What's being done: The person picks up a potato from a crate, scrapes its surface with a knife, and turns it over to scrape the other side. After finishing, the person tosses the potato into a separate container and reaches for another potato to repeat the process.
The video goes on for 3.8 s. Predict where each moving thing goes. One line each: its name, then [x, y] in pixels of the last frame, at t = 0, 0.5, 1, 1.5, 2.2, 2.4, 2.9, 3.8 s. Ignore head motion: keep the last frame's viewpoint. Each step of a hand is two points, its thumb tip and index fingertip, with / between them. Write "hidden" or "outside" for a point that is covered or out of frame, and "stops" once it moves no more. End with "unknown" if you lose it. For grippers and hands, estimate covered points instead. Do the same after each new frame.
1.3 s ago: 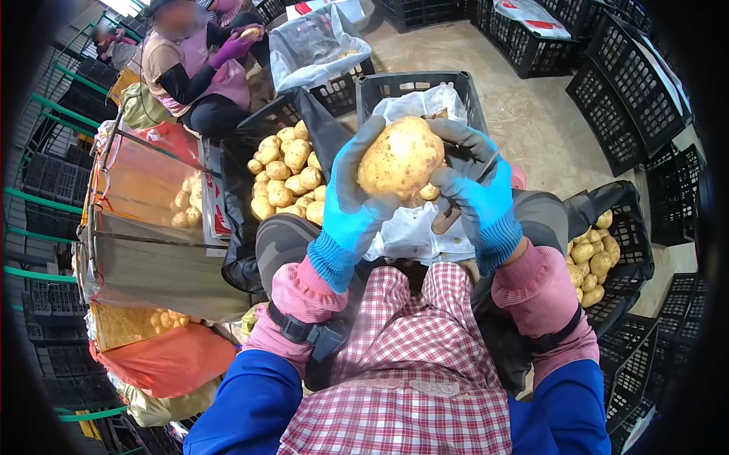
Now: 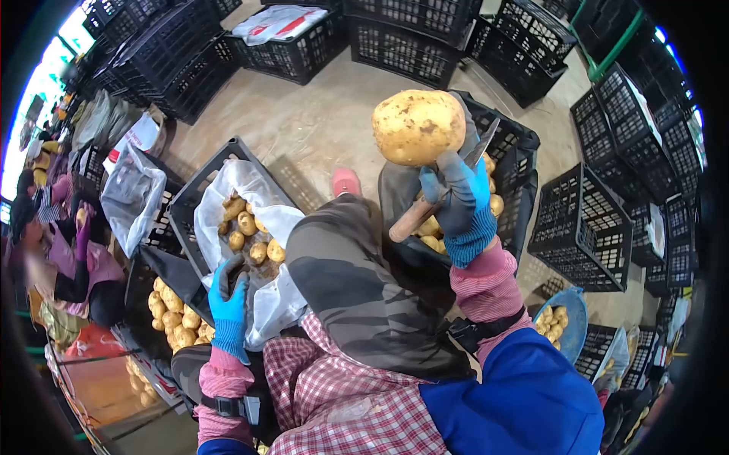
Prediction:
large yellow potato: [418, 127] [425, 212] hidden hidden hidden hidden hidden hidden
wooden-handled knife: [444, 185] [447, 263] [493, 241] [243, 214] [224, 285] [222, 281] [221, 286] [222, 288]
smaller potato with brown patches: [259, 253] [259, 253] [259, 253] [250, 236] [191, 311] [195, 305] [202, 307] [192, 308]
left hand: [243, 277]/[237, 259] [415, 272]/[420, 226] [219, 257]/[218, 253] [258, 234]/[251, 226] [216, 330]/[182, 281] [215, 324]/[188, 277] [217, 322]/[195, 283] [210, 327]/[181, 284]
right hand: [437, 157]/[446, 113] [452, 236]/[435, 193] [494, 208]/[489, 189] [233, 203]/[240, 197] [220, 284]/[196, 259] [227, 284]/[206, 265] [227, 294]/[205, 269] [242, 292]/[207, 272]

